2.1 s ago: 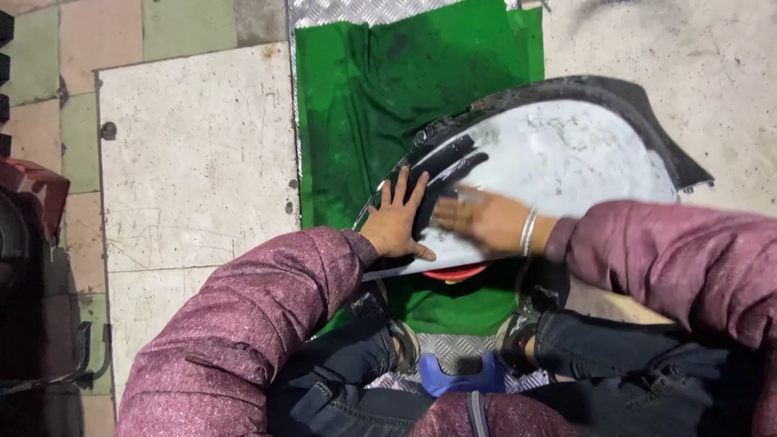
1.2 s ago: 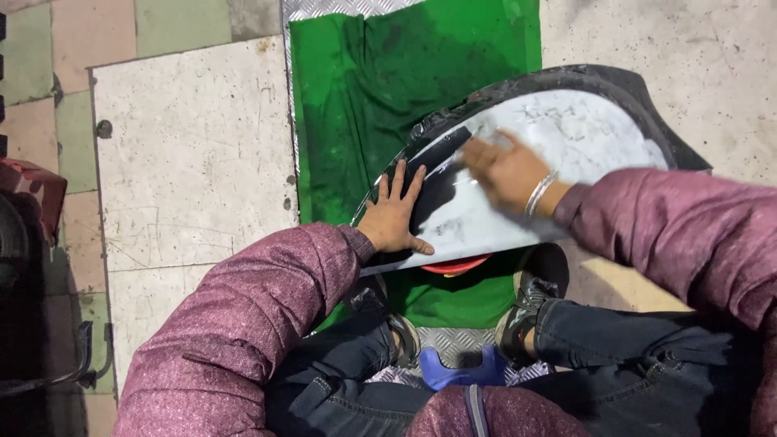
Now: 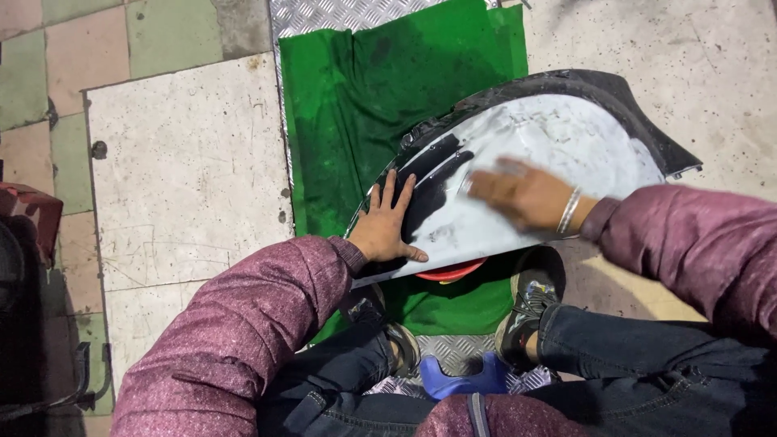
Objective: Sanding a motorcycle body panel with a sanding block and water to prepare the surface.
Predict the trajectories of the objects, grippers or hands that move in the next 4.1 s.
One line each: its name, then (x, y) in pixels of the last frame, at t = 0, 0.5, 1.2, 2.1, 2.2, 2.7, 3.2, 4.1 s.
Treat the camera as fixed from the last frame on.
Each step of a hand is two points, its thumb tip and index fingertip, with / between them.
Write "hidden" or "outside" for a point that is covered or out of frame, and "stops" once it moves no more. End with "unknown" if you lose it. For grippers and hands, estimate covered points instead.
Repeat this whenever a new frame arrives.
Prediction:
small dark sanding block: (478, 185) (531, 137) (513, 187) (564, 168) (584, 159) (521, 194) (515, 171) (487, 149)
right hand: (487, 205)/(473, 196) (533, 157)/(523, 136) (521, 209)/(504, 192) (570, 197)/(551, 174) (586, 186)/(577, 162) (529, 225)/(508, 202) (523, 188)/(498, 168) (492, 172)/(475, 152)

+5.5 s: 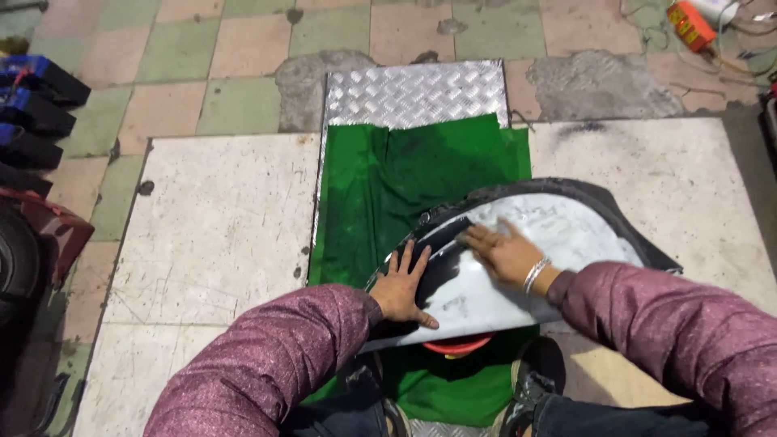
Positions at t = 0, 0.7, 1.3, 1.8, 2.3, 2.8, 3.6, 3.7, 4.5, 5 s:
small dark sanding block: (471, 238) (476, 239) (450, 289) (481, 241) (460, 267) (454, 274) (469, 244) (472, 244) (459, 260) (441, 297)
right hand: (473, 256)/(464, 237) (476, 261)/(457, 244) (460, 312)/(436, 297) (479, 258)/(465, 244) (471, 292)/(446, 270) (470, 292)/(440, 275) (476, 262)/(450, 247) (478, 262)/(451, 245) (468, 281)/(442, 268) (457, 314)/(428, 305)

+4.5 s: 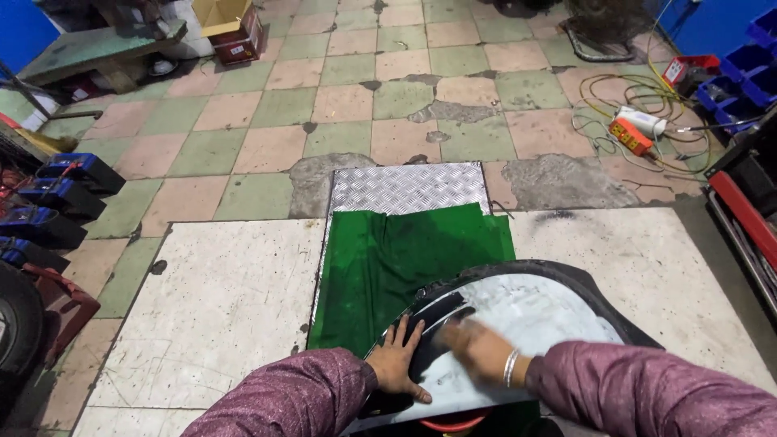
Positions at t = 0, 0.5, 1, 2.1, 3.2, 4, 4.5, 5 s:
small dark sanding block: (450, 333) (435, 371) (455, 316) (455, 318) (457, 320) (454, 326) (437, 373) (454, 320)
right hand: (459, 354)/(435, 341) (451, 390)/(422, 379) (457, 334)/(440, 316) (456, 335)/(441, 319) (461, 338)/(442, 322) (465, 350)/(462, 350) (457, 403)/(425, 380) (459, 337)/(446, 318)

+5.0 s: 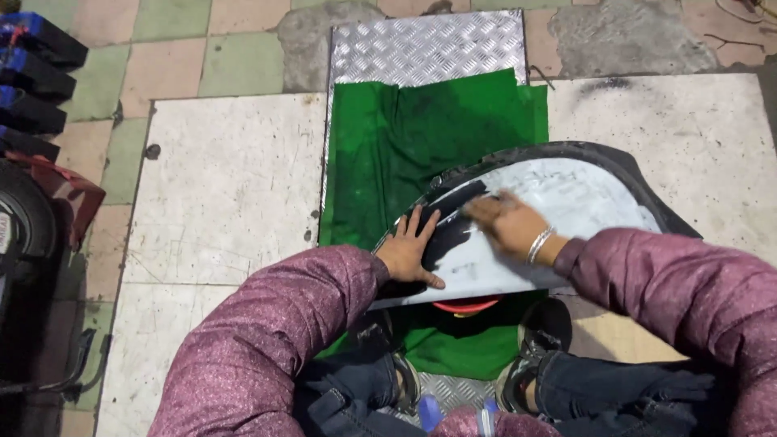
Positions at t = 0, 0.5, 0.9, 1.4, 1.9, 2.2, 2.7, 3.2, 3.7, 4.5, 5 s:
small dark sanding block: (475, 209) (470, 224) (473, 222) (462, 244) (466, 253) (463, 252) (464, 223) (461, 213) (462, 228) (465, 231) (476, 242)
left hand: (443, 290)/(436, 212) (443, 290)/(436, 213) (443, 291)/(436, 213) (443, 290)/(436, 212) (449, 309)/(467, 261) (451, 301)/(465, 259) (488, 254)/(471, 215) (481, 233)/(468, 202) (494, 254)/(470, 219) (508, 249)/(473, 222) (522, 258)/(484, 232)
right hand: (478, 227)/(466, 207) (477, 244)/(466, 233) (480, 249)/(463, 225) (467, 267)/(450, 247) (506, 262)/(508, 214) (505, 260)/(507, 214) (507, 260)/(507, 213) (509, 270)/(512, 214) stops

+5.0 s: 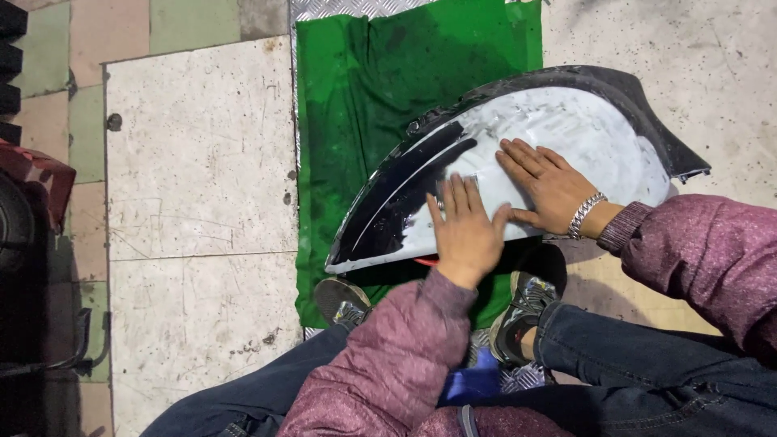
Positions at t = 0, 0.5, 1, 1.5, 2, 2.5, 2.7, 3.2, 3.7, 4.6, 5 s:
small dark sanding block: (459, 191) (464, 186) (439, 190) (427, 190) (422, 186) (423, 177) (444, 182) (423, 187) (422, 178) (430, 181) (460, 165)
left hand: (509, 206)/(468, 179) (511, 207)/(477, 175) (493, 207)/(452, 180) (481, 202)/(436, 179) (478, 197)/(426, 178) (477, 186)/(433, 166) (503, 204)/(462, 181) (476, 201)/(437, 181) (472, 190)/(432, 168) (474, 199)/(442, 175) (496, 185)/(473, 158)

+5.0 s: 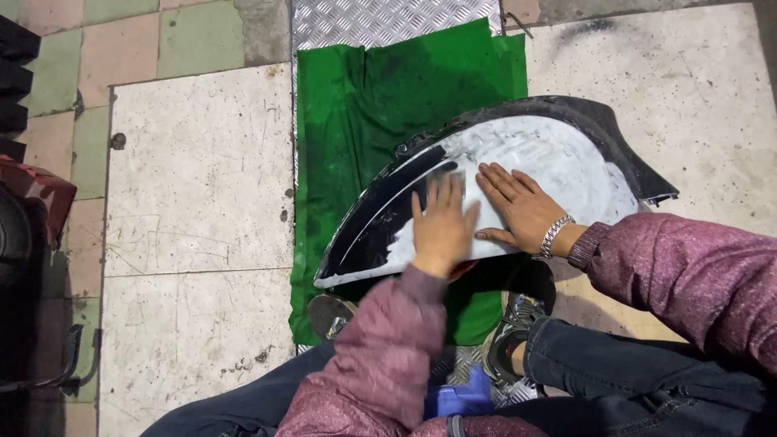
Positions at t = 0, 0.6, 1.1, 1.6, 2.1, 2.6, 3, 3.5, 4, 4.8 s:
small dark sanding block: (446, 185) (437, 168) (456, 179) (448, 189) (429, 182) (433, 171) (443, 195) (431, 198) (413, 193) (431, 191)
left hand: (480, 203)/(458, 179) (472, 185)/(448, 162) (490, 200)/(470, 174) (492, 209)/(467, 189) (471, 196)/(443, 173) (464, 189)/(448, 167) (493, 207)/(462, 192) (479, 212)/(448, 192) (458, 212)/(424, 189) (472, 220)/(441, 186)
right hand: (475, 237)/(476, 178) (473, 237)/(483, 164) (474, 238)/(490, 160) stops

